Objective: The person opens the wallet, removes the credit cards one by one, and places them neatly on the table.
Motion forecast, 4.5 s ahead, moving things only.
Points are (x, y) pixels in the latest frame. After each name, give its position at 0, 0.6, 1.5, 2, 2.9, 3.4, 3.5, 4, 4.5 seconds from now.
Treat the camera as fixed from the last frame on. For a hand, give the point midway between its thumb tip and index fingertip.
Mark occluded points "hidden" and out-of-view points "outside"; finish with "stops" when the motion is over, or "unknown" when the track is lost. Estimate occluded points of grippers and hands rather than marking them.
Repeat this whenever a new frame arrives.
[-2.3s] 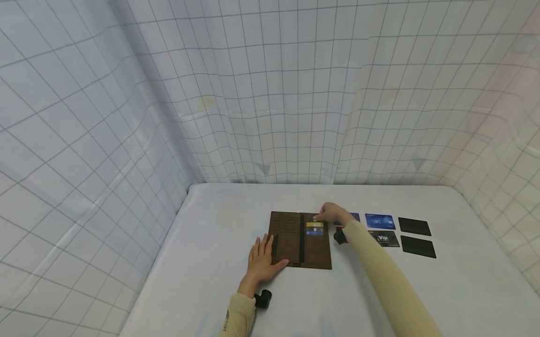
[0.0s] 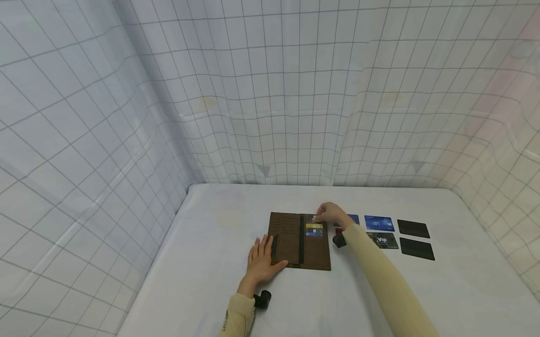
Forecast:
black VIP card: (315, 219) (315, 218) (316, 218) (315, 217) (315, 215) (317, 214) (317, 214) (321, 213) (324, 213)
right hand: (307, 219) (308, 217) (309, 213) (309, 212) (311, 208) (314, 207) (315, 207) (321, 208) (325, 208)

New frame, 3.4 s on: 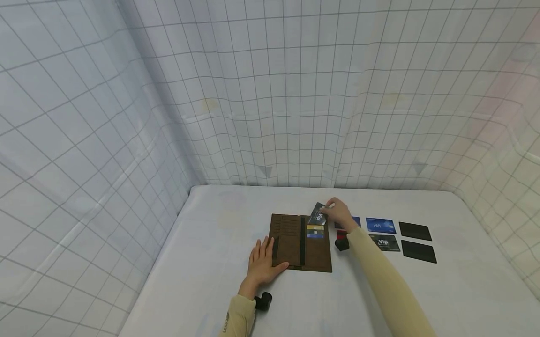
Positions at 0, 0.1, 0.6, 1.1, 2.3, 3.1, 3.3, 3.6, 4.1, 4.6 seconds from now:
black VIP card: (318, 215) (318, 215) (322, 214) (325, 214) (349, 227) (351, 257) (352, 258) stops
right hand: (316, 208) (317, 208) (322, 210) (326, 210) (352, 224) (354, 254) (355, 257) (357, 261) stops

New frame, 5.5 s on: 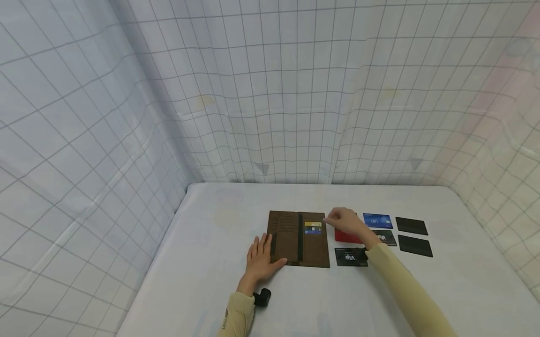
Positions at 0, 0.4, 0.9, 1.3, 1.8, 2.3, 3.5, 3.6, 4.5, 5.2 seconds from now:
right hand: (318, 221) (309, 218) stops

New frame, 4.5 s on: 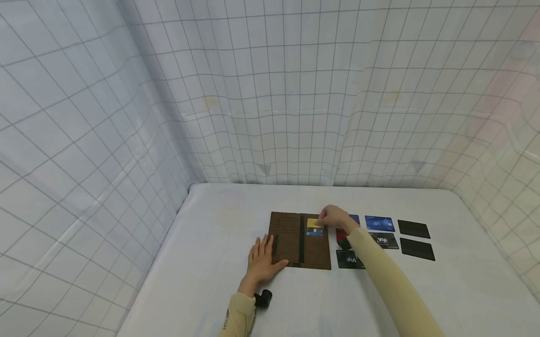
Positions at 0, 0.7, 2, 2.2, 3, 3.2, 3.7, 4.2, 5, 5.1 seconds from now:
gold card: (316, 224) (316, 222) (317, 220) (318, 219) (319, 218) (319, 218) (326, 214) (333, 212) (370, 223) (376, 227)
right hand: (309, 223) (309, 221) (311, 216) (312, 214) (318, 215) (319, 215) (325, 210) (334, 210) (373, 220) (379, 225)

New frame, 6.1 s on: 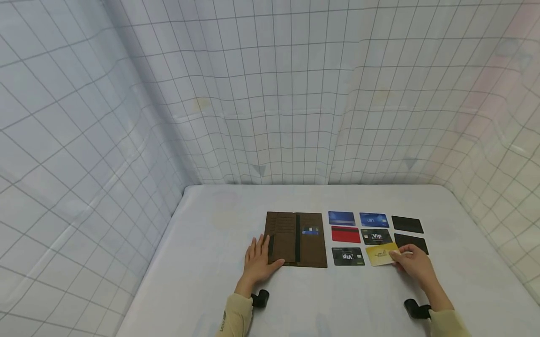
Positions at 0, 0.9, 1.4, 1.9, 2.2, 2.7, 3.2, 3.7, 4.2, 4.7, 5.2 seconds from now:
right hand: (387, 253) (386, 256) (387, 257) (386, 256) (384, 252) (344, 234) (312, 227) (307, 229) stops

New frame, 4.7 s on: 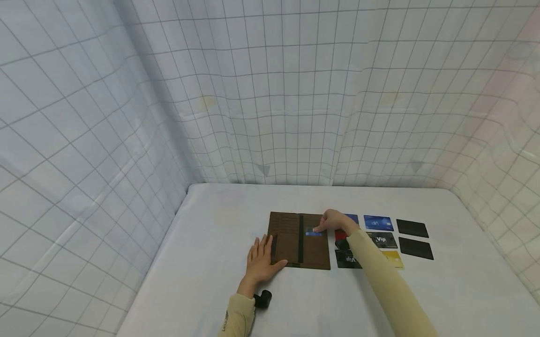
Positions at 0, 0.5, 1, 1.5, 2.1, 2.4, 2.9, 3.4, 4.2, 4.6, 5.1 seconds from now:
right hand: (311, 230) (311, 227) (310, 227) (311, 227) (311, 224) (308, 221) (308, 219) (309, 218) (310, 218) (312, 215) (315, 212)

